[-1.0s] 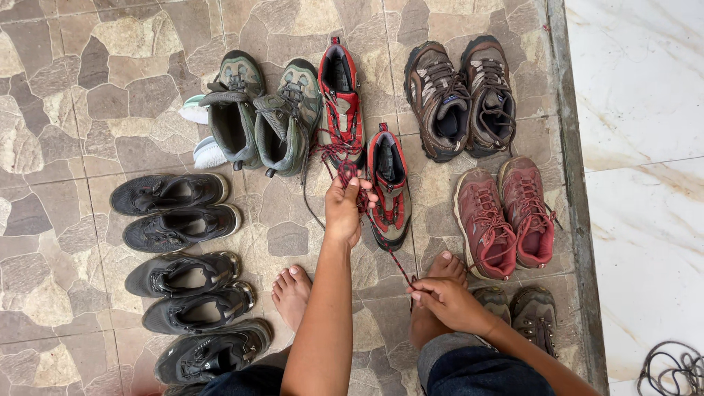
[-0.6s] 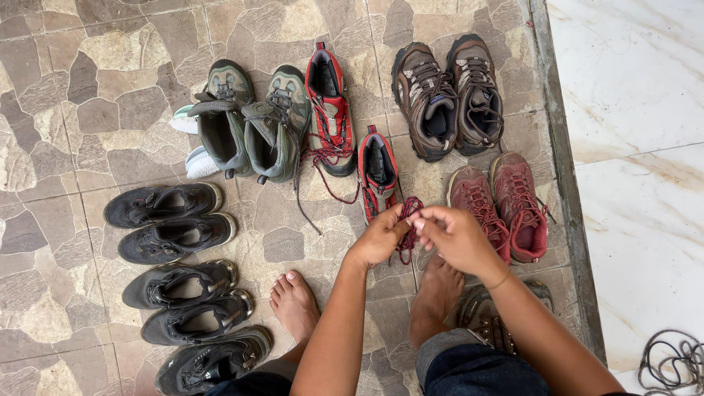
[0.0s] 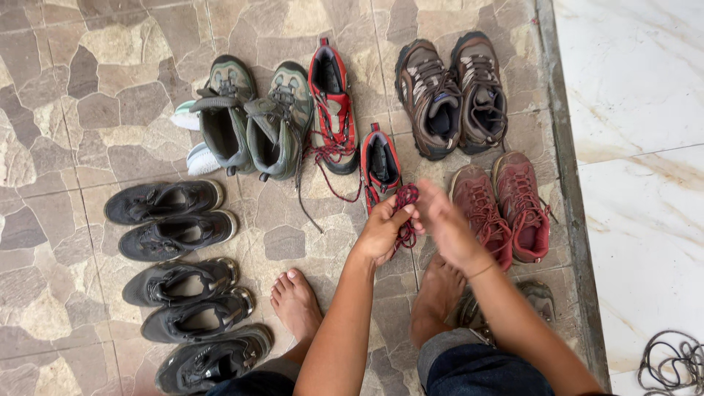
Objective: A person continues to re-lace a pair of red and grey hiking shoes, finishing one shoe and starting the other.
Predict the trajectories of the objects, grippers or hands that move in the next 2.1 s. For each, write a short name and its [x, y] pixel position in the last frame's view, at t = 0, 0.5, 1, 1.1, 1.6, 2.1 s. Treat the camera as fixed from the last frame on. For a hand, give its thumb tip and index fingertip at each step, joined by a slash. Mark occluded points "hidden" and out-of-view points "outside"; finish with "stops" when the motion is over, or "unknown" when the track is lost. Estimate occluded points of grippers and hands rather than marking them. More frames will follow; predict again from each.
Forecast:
dark red shoelace: [407, 207] [386, 200] [418, 216] [418, 216] [409, 223] [390, 216]
left hand: [414, 206]/[418, 203] [388, 199]/[396, 192] [431, 214]/[431, 210] [435, 223]/[435, 213] [416, 243]/[407, 217] [393, 252]/[375, 216]
right hand: [429, 206]/[418, 184] [417, 267]/[412, 259] [426, 214]/[429, 208] [425, 210]/[433, 203] [405, 236]/[403, 231] [400, 221]/[394, 218]

